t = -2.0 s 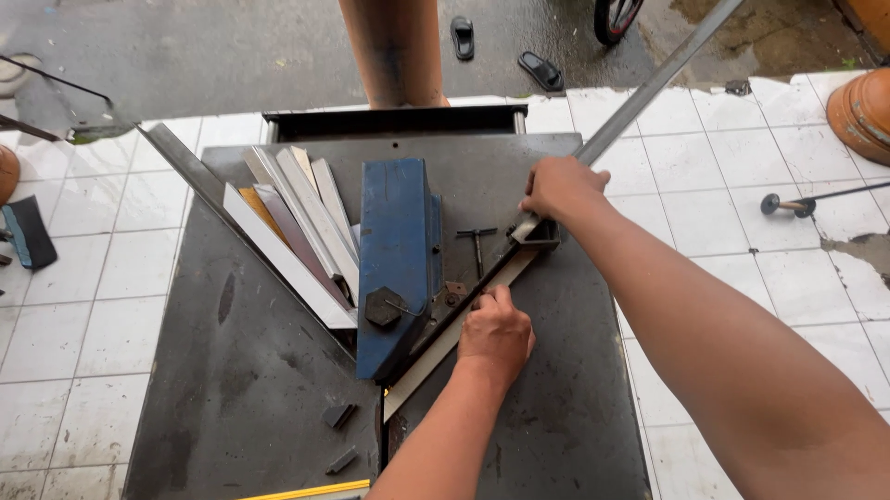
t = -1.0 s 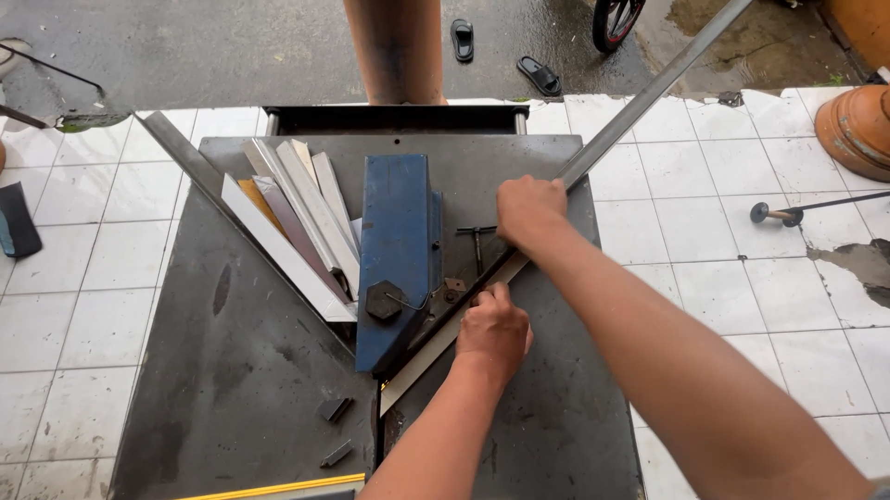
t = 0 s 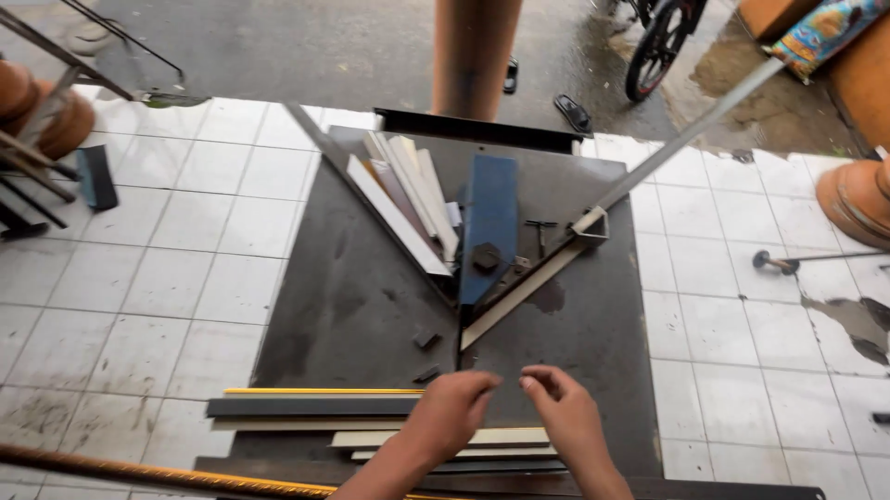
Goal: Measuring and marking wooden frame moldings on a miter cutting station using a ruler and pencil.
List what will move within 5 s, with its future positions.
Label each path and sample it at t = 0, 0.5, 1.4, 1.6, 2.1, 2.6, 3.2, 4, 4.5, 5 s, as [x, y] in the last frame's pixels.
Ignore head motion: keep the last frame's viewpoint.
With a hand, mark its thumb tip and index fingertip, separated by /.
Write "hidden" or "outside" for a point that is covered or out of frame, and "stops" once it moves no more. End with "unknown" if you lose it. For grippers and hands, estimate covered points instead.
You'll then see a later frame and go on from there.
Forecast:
beige molding strip with gold edge: [520, 294] [520, 294] [520, 294] [520, 294] [520, 294] [520, 294] [520, 294] [532, 329] [471, 417] [433, 471]
small dark molding offcut: [427, 339] [439, 354] [465, 388] [543, 423] [696, 388] [638, 314] hidden hidden hidden hidden
narrow dark molding offcut: [427, 375] [440, 382] [467, 396] [549, 432] [707, 409] [644, 322] hidden hidden hidden hidden
left hand: [486, 396]/[501, 384] [287, 415]/[274, 466] [344, 422]/[329, 450] [426, 410]/[380, 455] [658, 402]/[654, 430] [718, 322]/[691, 330] [602, 336]/[610, 377] [440, 388]/[448, 424] [404, 440]/[400, 415] [375, 487]/[382, 459]
right hand: [526, 380]/[521, 378] [426, 383]/[386, 367] [464, 378]/[457, 376] [547, 415]/[550, 414] [736, 389]/[719, 369] [690, 313]/[652, 311] [713, 327]/[696, 319] [555, 331]/[538, 309] [476, 430]/[471, 408] [470, 491]/[458, 463]

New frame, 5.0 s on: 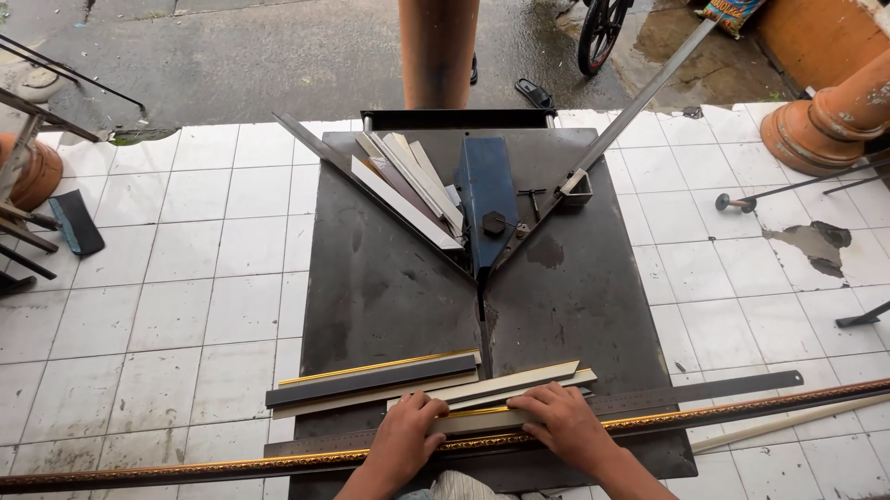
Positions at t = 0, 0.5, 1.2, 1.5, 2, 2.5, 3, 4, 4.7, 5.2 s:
beige molding strip with gold edge: [371, 382] [371, 378] [391, 335] [397, 313] [406, 299] [416, 268] [423, 260] [420, 241] [418, 260] [383, 317]
small triangular molding offcut: hidden hidden hidden hidden hidden hidden hidden [491, 302] [491, 302] [523, 337]
left hand: [443, 439]/[444, 414] [415, 393]/[419, 385] [413, 348]/[447, 339] [416, 326]/[447, 309] [437, 349]/[434, 312] [460, 310]/[449, 272] [453, 308]/[449, 266] [436, 282]/[447, 241] [446, 313]/[449, 273] [427, 314]/[433, 298]
right hand: [526, 427]/[511, 405] [526, 394]/[517, 381] [494, 357]/[489, 364] [487, 339]/[480, 344] [526, 313]/[525, 297] [529, 312]/[552, 282] [527, 312]/[550, 281] [524, 286]/[547, 257] [520, 311]/[530, 292] [521, 336]/[518, 333]

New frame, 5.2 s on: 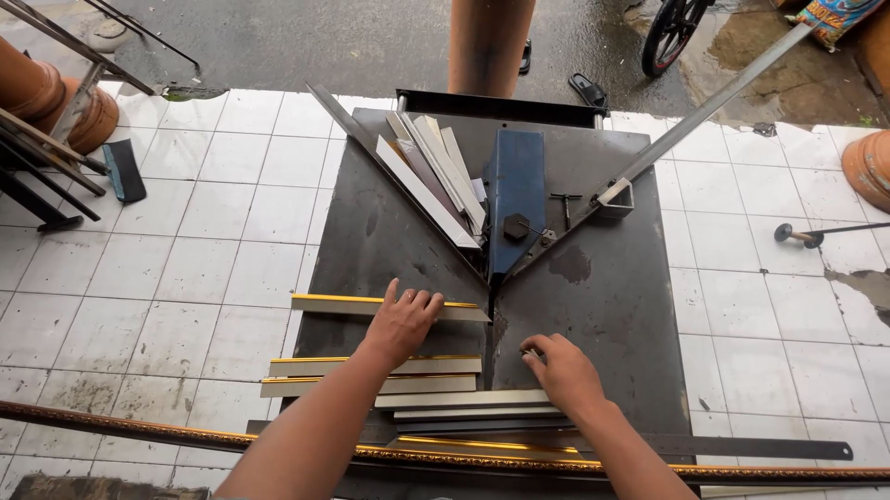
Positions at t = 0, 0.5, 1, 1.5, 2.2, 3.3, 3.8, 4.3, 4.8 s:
beige molding strip with gold edge: [391, 307] [409, 387] [515, 366] [538, 323] [537, 284] [541, 271] [540, 262] [547, 241] [550, 257]
small triangular molding offcut: [531, 353] [524, 392] [516, 431] stops
left hand: [429, 316]/[438, 299] [473, 385]/[471, 359] [502, 403]/[495, 371] [504, 377]/[496, 350] [424, 330]/[422, 274] [423, 332]/[422, 271] [424, 313]/[424, 254] [427, 296]/[426, 239] [421, 314]/[422, 264]
right hand: [526, 356]/[523, 351] [512, 444]/[512, 435] [599, 346]/[600, 366] [522, 335]/[526, 349] [541, 313]/[551, 283] [523, 290]/[543, 263] [523, 273]/[542, 246] [523, 258]/[542, 230] [524, 283]/[542, 254]

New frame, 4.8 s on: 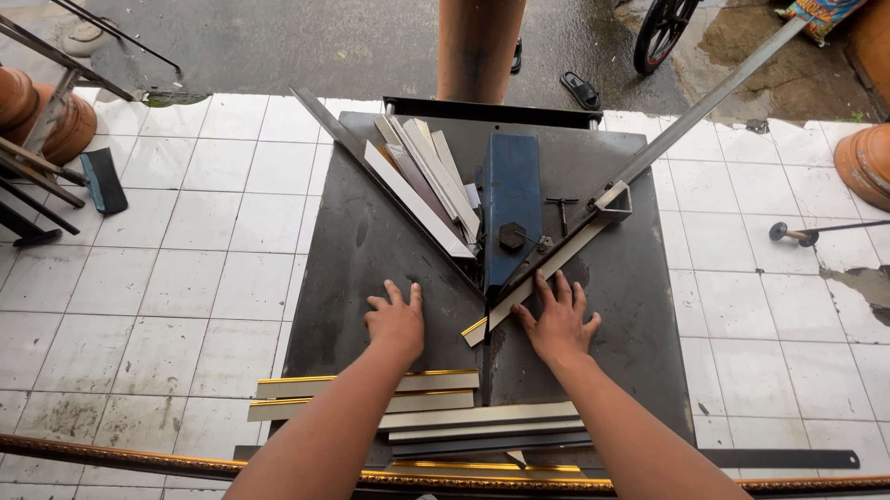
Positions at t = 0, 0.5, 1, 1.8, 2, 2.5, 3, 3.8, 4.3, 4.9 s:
beige molding strip with gold edge: [547, 269] [577, 302] [587, 388] [502, 435] [498, 435] [501, 445] stops
small triangular molding offcut: [516, 457] [516, 457] [516, 457] [525, 454] [528, 453] [535, 450] [604, 423] [732, 401] [658, 322] hidden
beige gold-edged molding offcut: [474, 332] [466, 345] [403, 454] [436, 494] [446, 490] outside outside [889, 426] [756, 315] hidden
left hand: [413, 341]/[413, 287] [468, 350]/[456, 339] [414, 447]/[406, 440] [448, 480]/[439, 471] [456, 477]/[454, 464] outside/[536, 471] [547, 414]/[521, 459] [745, 364]/[710, 409] [718, 285]/[728, 309] unknown
right hand: [520, 306]/[539, 274] [559, 334]/[567, 309] [581, 420]/[577, 393] [510, 490]/[535, 484] [512, 490]/[525, 491] [548, 478]/[519, 471] [669, 434]/[655, 443] [849, 395]/[831, 384] [731, 308]/[726, 299] [709, 284]/[699, 280]

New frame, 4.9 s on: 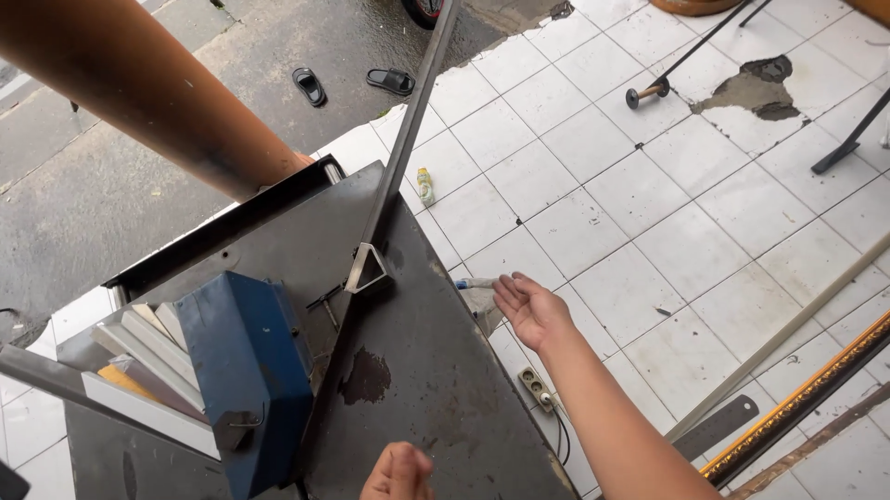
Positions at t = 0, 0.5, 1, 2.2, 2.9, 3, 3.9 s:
right hand: [515, 283]/[512, 276] [437, 454]/[429, 433] outside outside outside outside outside

